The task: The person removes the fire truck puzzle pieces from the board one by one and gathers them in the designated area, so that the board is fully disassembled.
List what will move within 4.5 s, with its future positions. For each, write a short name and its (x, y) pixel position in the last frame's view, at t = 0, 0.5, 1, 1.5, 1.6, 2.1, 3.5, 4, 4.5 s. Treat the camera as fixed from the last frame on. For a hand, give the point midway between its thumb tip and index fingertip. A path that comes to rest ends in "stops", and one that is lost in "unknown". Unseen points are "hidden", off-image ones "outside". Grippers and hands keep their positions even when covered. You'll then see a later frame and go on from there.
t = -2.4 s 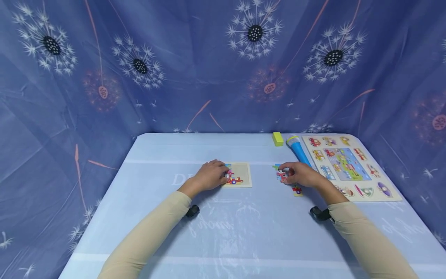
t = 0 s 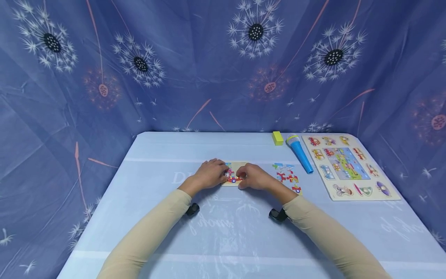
red puzzle piece with wheel: (236, 180) (237, 179) (236, 180) (259, 177) (268, 177) (284, 187) stops
right hand: (238, 183) (239, 184) (238, 184) (262, 180) (271, 180) (287, 191) (247, 160) (230, 166) (227, 168)

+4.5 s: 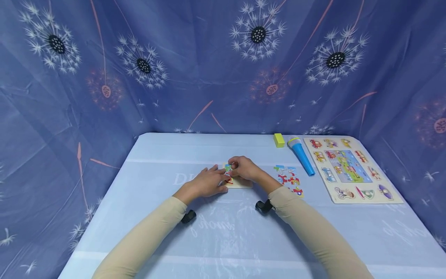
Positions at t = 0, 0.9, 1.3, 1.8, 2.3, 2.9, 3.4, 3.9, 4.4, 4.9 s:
green and blue corner puzzle piece: (229, 167) (228, 167) (229, 166) (229, 166) (262, 164) (268, 168) stops
left hand: (229, 186) (228, 186) (228, 185) (228, 186) (228, 186) (228, 186) (229, 185) (227, 180) (228, 176) (228, 176)
right hand: (229, 170) (230, 169) (230, 169) (231, 167) (263, 164) (269, 168) (269, 167) (249, 167) (230, 178) (230, 177)

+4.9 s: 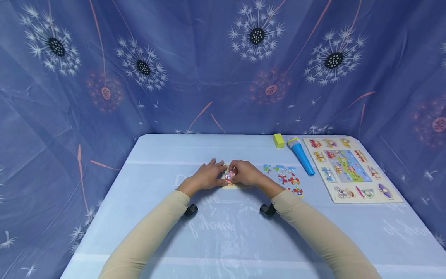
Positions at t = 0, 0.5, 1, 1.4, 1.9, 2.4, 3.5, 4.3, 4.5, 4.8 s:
pink and white truck cab puzzle piece: (230, 175) (231, 175) (248, 176) (272, 176) stops
right hand: (231, 178) (230, 178) (249, 178) (273, 178) (271, 178) (272, 169) (240, 180) (227, 183) stops

